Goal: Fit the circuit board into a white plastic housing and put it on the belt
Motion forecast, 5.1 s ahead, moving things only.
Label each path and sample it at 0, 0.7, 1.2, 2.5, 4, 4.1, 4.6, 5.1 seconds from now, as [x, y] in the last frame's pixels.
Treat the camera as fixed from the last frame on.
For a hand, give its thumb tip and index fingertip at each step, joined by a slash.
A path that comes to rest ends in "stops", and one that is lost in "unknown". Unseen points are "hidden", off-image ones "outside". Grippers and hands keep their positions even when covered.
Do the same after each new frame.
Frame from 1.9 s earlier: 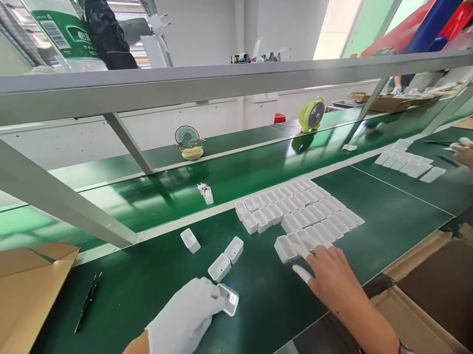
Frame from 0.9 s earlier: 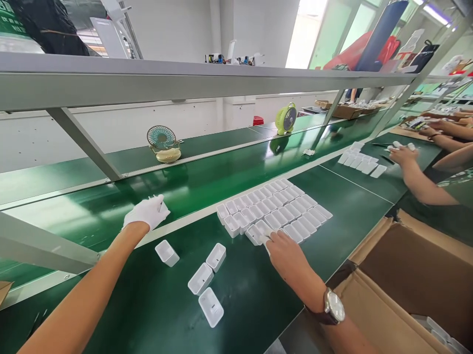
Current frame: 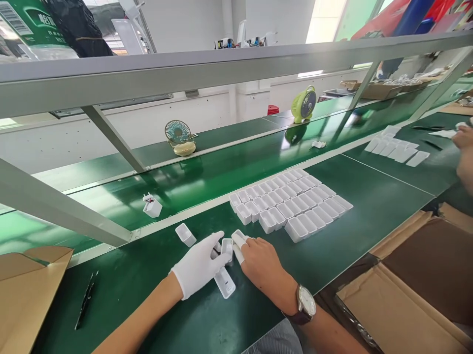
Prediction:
white plastic housing: [225, 283] [214, 274] [205, 250] [259, 226] stops
white plastic housing: [216, 253] [227, 250] [226, 249] [276, 239] stops
white plastic housing: [228, 248] [279, 240] [288, 233] stops
left hand: [227, 254]/[223, 237] [218, 284]/[210, 299] [214, 262]/[222, 251] [267, 242]/[255, 249] [239, 205]/[229, 198] [239, 205]/[229, 199] [242, 205]/[232, 198] [258, 238]/[250, 231]
right hand: [250, 251]/[247, 259] [298, 263]/[293, 275] [294, 259]/[284, 260] [292, 266]/[287, 256] unknown

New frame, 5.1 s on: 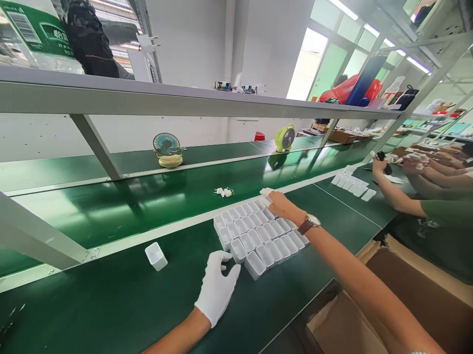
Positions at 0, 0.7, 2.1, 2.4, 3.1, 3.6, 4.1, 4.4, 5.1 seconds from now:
white plastic housing: [156, 257] [156, 257] [150, 265] [109, 277] [126, 279] [130, 287] [131, 293] [136, 298] [139, 308]
circuit board with plug: [224, 192] [224, 192] [159, 215] [154, 231] [137, 293] [138, 288] [137, 287] [124, 289] [101, 306]
left hand: [235, 263]/[228, 254] [247, 288]/[250, 272] [155, 286]/[154, 277] [114, 282]/[102, 286] [127, 292]/[119, 260] [134, 302]/[122, 264] [144, 310]/[138, 263] [144, 309]/[132, 269] [151, 311]/[141, 304]
right hand: [269, 204]/[266, 204] [261, 313]/[259, 311] [166, 216]/[168, 209] unknown

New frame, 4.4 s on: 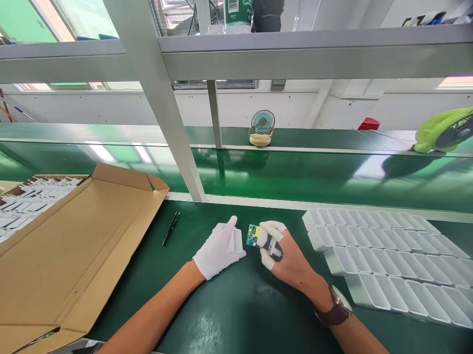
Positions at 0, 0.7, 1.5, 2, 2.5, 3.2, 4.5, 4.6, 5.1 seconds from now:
circuit board with plug: [257, 237] [252, 248] [250, 247] [250, 247] [243, 245] [233, 242] [230, 249] [230, 248] [230, 241]
left hand: [241, 252]/[234, 218] [247, 258]/[240, 248] [249, 259]/[242, 249] [249, 257]/[245, 248] unknown
right hand: [266, 251]/[259, 226] [262, 261]/[253, 236] [260, 262]/[252, 235] [259, 263]/[248, 238] [271, 245]/[260, 231] [254, 257]/[242, 244] [246, 262]/[234, 251] [246, 261]/[235, 251] [245, 261]/[235, 245]

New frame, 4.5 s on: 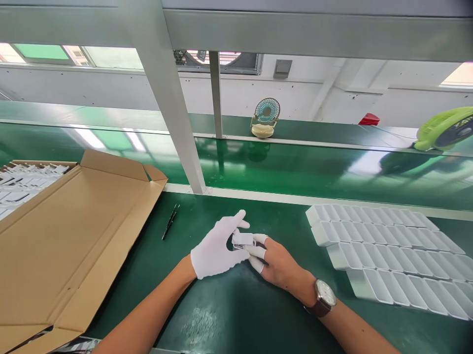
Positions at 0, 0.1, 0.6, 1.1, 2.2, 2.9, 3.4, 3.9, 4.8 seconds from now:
white plastic housing: [244, 240] [244, 238] [249, 238] [250, 234] [253, 243] [231, 231] [255, 186] [268, 168] [268, 168]
circuit board with plug: [238, 247] [239, 244] [241, 233] [244, 230] [239, 246] [224, 242] [255, 189] [274, 162] [274, 162]
white plastic housing: [339, 256] [339, 256] [339, 256] [339, 256] [339, 256] [339, 256] [339, 256] [339, 256] [320, 244]
left hand: [242, 251]/[244, 212] [242, 242]/[246, 215] [229, 231]/[244, 222] [231, 231]/[246, 224] [253, 244]/[251, 224] [238, 230]/[232, 223] [236, 187]/[231, 188] unknown
right hand: [251, 257]/[239, 247] [251, 257]/[239, 246] [250, 256]/[240, 240] [251, 256]/[242, 240] [261, 233]/[250, 232] [253, 268]/[236, 267] [242, 275]/[234, 269] [246, 275]/[244, 268] unknown

